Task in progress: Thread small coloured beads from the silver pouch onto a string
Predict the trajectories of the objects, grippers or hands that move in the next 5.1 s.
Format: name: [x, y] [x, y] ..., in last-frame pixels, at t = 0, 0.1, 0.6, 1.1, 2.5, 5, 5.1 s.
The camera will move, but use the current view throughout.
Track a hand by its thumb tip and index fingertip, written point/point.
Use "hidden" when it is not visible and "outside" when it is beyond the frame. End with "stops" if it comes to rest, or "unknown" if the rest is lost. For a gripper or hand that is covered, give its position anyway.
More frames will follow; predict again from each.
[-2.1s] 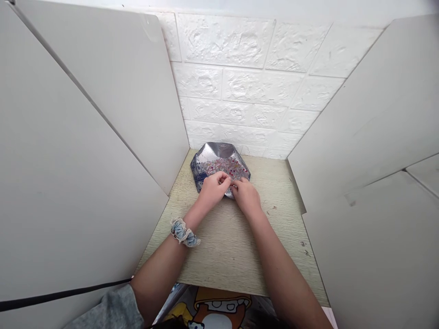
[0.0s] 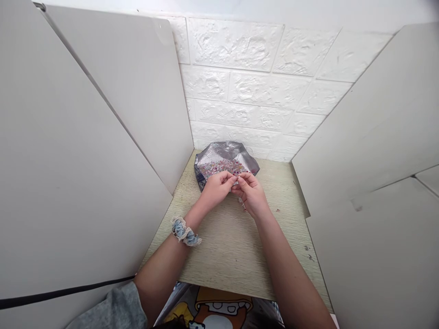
left hand: [237, 179]/[236, 185] [237, 179]/[235, 184] [237, 177]/[233, 188] [238, 177]/[233, 188] [225, 168]/[225, 173] [217, 172]/[214, 177] [217, 171]/[214, 177]
right hand: [239, 178]/[240, 178] [238, 179]/[239, 178] [235, 181]/[236, 180] [237, 180]/[237, 183] [237, 186]/[232, 186] [214, 184]/[207, 186] [220, 187]/[214, 190]

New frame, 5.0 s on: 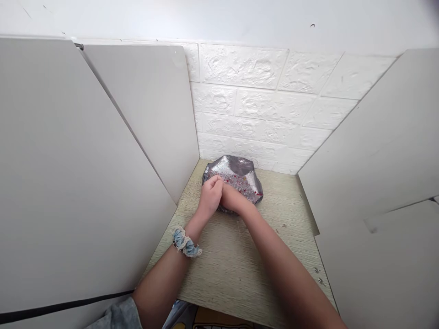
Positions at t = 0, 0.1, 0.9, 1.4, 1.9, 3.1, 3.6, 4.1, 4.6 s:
left hand: [223, 183]/[220, 188] [223, 183]/[220, 188] [225, 183]/[223, 189] [226, 184]/[224, 190] [227, 185]/[225, 191] [227, 185]/[226, 191] [229, 186]/[227, 194] [230, 184]/[228, 192] [233, 182]/[231, 192]
right hand: [219, 195]/[212, 196] [225, 198]/[219, 200] [222, 185]/[226, 175] [219, 189]/[222, 177] [223, 187]/[222, 182] [224, 185]/[223, 188] [224, 184]/[222, 189] [221, 183]/[219, 182] [216, 190]/[213, 180]

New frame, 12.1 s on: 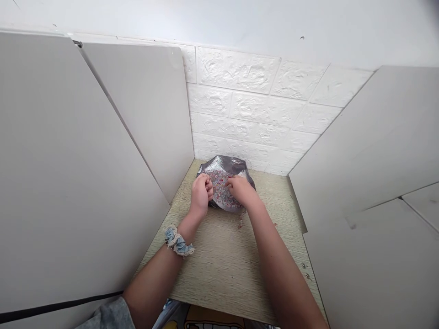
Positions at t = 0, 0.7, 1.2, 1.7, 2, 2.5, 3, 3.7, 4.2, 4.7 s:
thin string with small coloured beads: [241, 219] [240, 221] [240, 222] [239, 221] [240, 223] [232, 189] [232, 189] [239, 219] stops
left hand: [210, 179]/[206, 184] [213, 176]/[215, 181] [213, 175]/[214, 179] [221, 181]/[221, 185] [231, 186]/[233, 190] [233, 189]/[233, 194] [232, 189]/[232, 194] [234, 187]/[237, 192] [235, 187]/[232, 196] [236, 190]/[233, 199]
right hand: [232, 187]/[225, 187] [225, 187]/[224, 190] [223, 188]/[221, 189] [229, 183]/[227, 185] [239, 186]/[236, 186] [237, 187]/[236, 185] [236, 188]/[234, 186] [235, 190]/[232, 187] [237, 189]/[232, 190] [238, 190]/[233, 191]

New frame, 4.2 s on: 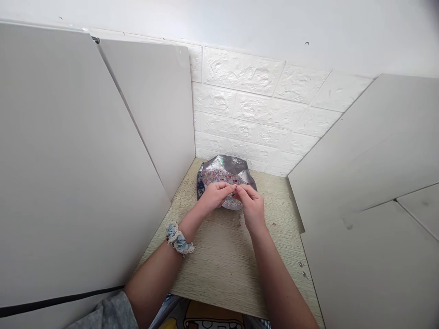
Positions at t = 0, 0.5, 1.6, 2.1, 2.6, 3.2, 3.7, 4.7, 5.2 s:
left hand: [237, 186]/[233, 194] [238, 189]/[234, 197] [235, 189]/[237, 197] [233, 182]/[236, 181] [231, 183]/[232, 187] [220, 177]/[223, 181] [222, 177]/[223, 180] [232, 185]/[232, 189] [236, 188]/[236, 193]
right hand: [239, 188]/[234, 189] [240, 189]/[235, 190] [254, 185]/[248, 184] [241, 188]/[235, 187] [237, 191]/[231, 190] [233, 202]/[229, 206] [228, 201]/[226, 203] [238, 187]/[237, 187] [239, 187]/[241, 187]

